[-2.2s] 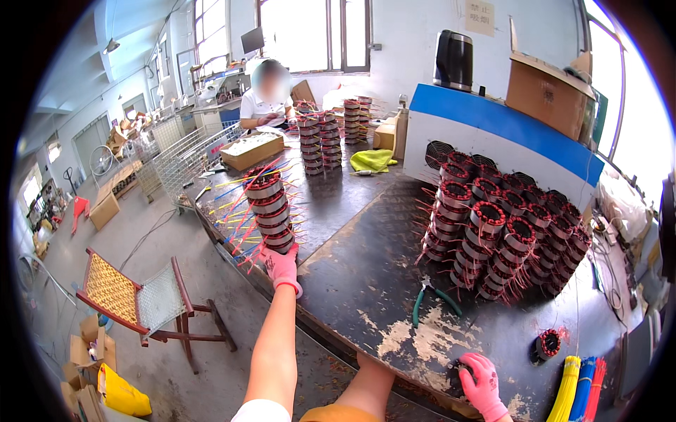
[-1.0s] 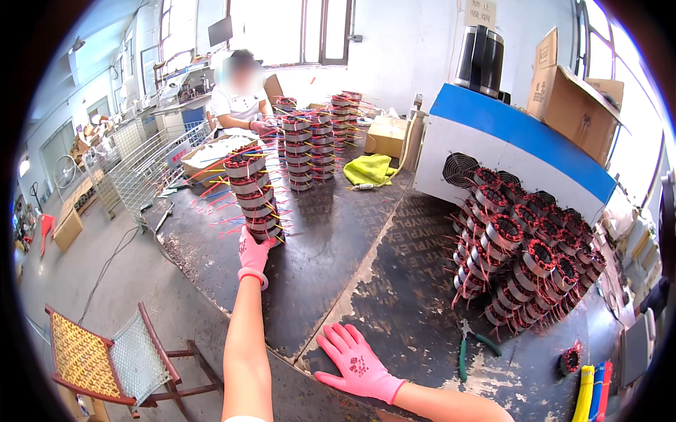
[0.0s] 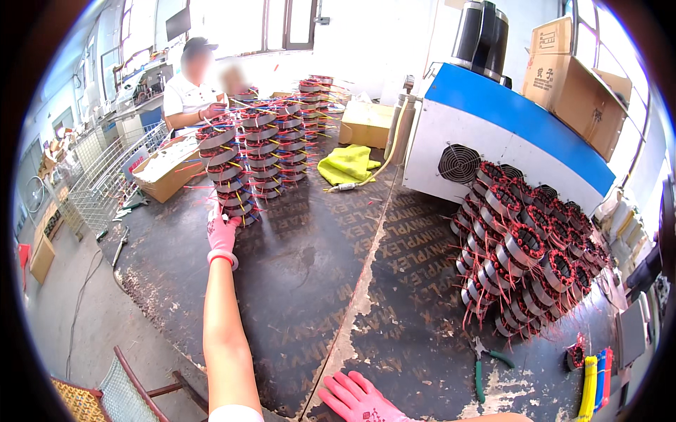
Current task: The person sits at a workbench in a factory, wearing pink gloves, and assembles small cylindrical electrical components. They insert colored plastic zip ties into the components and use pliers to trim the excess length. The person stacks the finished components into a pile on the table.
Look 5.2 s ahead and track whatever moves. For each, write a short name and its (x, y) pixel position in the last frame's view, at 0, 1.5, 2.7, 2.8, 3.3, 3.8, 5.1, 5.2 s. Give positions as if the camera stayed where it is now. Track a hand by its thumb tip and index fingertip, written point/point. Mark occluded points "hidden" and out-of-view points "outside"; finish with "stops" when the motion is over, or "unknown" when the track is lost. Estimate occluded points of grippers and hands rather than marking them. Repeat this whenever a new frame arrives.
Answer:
stack of stators with colored leads: (228, 176) (242, 169) (242, 169) (242, 169) (242, 169) (242, 169) hidden hidden
round stator with red windings: (575, 357) (575, 357) (491, 414) (494, 416) (498, 418) (499, 420) (505, 408) (506, 407)
left hand: (233, 218)/(218, 196) (454, 412)/(461, 391) outside/(506, 417) outside/(503, 419) outside outside outside/(518, 415) outside/(519, 415)
right hand: outside/(323, 391) (508, 399)/(510, 387) (507, 395)/(511, 375) (496, 384)/(502, 359) (553, 337)/(563, 320) (550, 326)/(557, 312) (542, 403)/(550, 382) (542, 402)/(551, 382)

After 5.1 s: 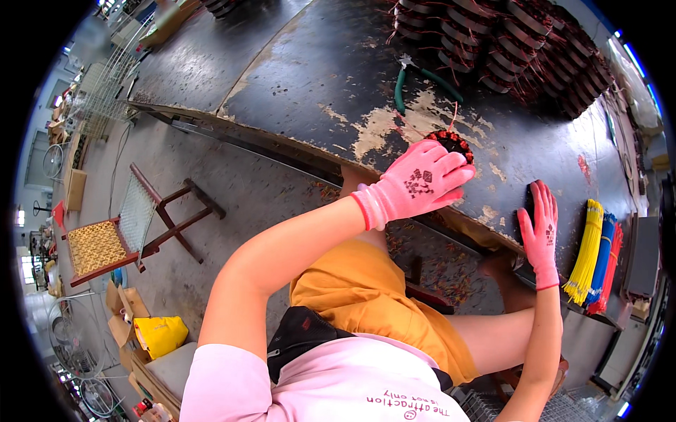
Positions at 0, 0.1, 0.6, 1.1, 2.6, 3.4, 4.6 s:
left hand: (457, 196)/(469, 175) (459, 196)/(469, 175) (374, 233)/(394, 210) (292, 349)/(299, 358) (297, 361)/(305, 365) (301, 339)/(300, 339) (435, 203)/(457, 169)
right hand: (523, 212)/(534, 184) (523, 211)/(535, 184) (529, 210)/(537, 185) (527, 208)/(539, 183) (528, 205)/(539, 183) (529, 205)/(539, 181) (547, 235)/(559, 221)

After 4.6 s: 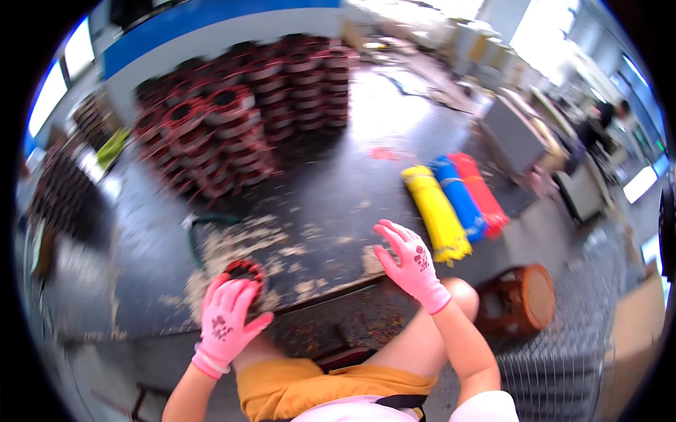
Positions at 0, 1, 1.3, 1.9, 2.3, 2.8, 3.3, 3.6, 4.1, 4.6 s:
round stator with red windings: (243, 282) (266, 281) (273, 282) (269, 281) (260, 298) stops
thin yellow wire: hidden hidden hidden (467, 226) (271, 239) (242, 302) (235, 292) (244, 291) (247, 290) (250, 290)
left hand: (265, 315)/(254, 286) (284, 304)/(277, 280) (284, 310)/(284, 288) (282, 303)/(280, 287) (270, 321)/(265, 300) (264, 297)/(265, 285) (262, 279)/(262, 267) (271, 278)/(271, 268) (275, 275)/(274, 267) (284, 280)/(282, 272)
right hand: (378, 250)/(379, 230) (445, 261)/(453, 268) (460, 252)/(465, 260) (487, 247)/(489, 254) (337, 281)/(335, 282) (355, 244)/(337, 260) (317, 242)/(315, 239) (304, 305)/(312, 302) (282, 274)/(280, 279) (308, 282)/(305, 277)

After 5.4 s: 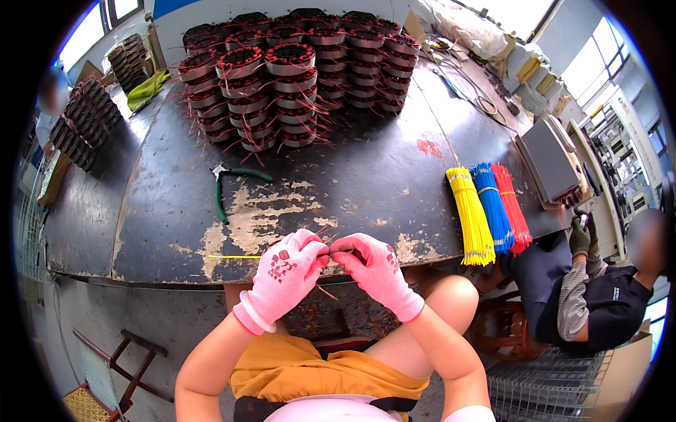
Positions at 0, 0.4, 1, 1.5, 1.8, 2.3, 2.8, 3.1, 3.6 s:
right hand: (337, 257)/(335, 250) (335, 257)/(333, 253) (343, 267)/(338, 243) (339, 269)/(338, 277) (335, 263)/(337, 262) (336, 260)/(329, 275) (335, 260)/(336, 269) (379, 252)/(386, 263) (338, 263)/(328, 277)

